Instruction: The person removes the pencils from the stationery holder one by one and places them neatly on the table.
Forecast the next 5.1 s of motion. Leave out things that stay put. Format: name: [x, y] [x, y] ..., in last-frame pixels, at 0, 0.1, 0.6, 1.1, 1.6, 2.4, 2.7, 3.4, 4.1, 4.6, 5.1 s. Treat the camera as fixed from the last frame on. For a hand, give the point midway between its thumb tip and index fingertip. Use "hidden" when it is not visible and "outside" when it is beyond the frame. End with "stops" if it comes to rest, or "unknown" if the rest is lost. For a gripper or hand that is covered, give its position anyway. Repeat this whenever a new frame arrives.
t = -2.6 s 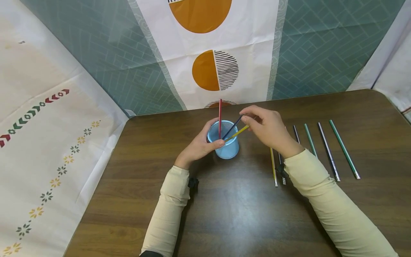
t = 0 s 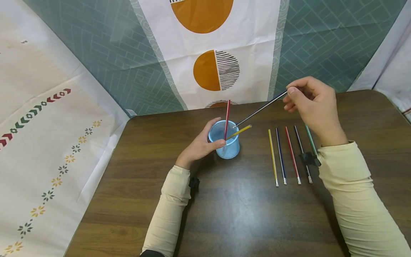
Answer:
dark blue pencil: [260, 110] [261, 109] [280, 106] [287, 109] [282, 117] [277, 130] [275, 134] [266, 153] [265, 159] stops
right hand: [286, 89] [287, 89] [294, 86] [299, 86] [290, 94] [281, 102] [278, 105] [261, 121] [258, 126] stops

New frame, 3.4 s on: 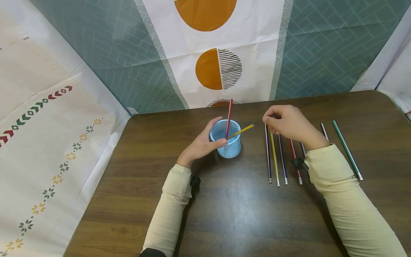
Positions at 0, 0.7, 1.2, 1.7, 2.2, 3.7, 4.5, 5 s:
right hand: [263, 120] [260, 125] [262, 126] [263, 125] [261, 125] [257, 142] stops

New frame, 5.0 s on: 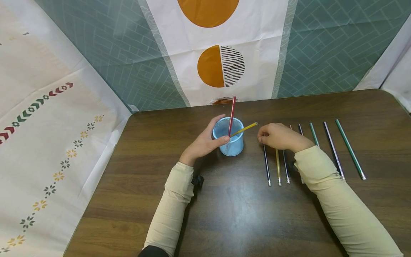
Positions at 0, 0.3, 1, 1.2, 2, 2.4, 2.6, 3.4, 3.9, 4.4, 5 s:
yellow pencil: [243, 130] [243, 130] [243, 130] [243, 130] [243, 130] [243, 130] [243, 130] [243, 130] [242, 130] [245, 126] [255, 119]
right hand: [257, 140] [257, 140] [257, 140] [257, 140] [257, 140] [257, 139] [258, 139] [260, 136] [245, 130] [250, 121] [262, 112]

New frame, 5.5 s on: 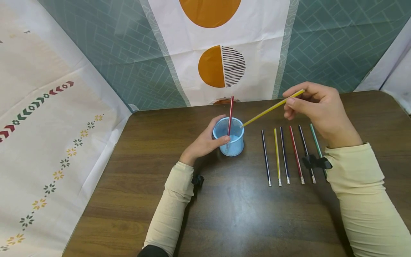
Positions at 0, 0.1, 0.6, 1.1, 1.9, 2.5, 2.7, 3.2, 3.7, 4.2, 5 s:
yellow pencil: [272, 108] [277, 106] [290, 115] [295, 118] [288, 118] [276, 142] [272, 153] [272, 157] stops
right hand: [285, 99] [290, 97] [290, 103] [293, 104] [288, 101] [272, 117] [267, 126] [266, 132] [268, 124] [254, 115] [234, 106]

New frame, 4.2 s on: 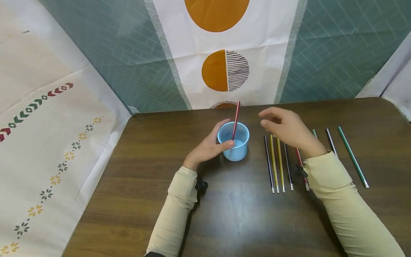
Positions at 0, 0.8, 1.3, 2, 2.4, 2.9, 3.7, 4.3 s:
red pencil: [235, 125] [239, 123] [253, 116] [263, 109] [269, 107] [288, 112] [379, 122] [376, 148]
right hand: [259, 120] [238, 111] [255, 97] [270, 84] [277, 81] [294, 79] [375, 91] [364, 128]

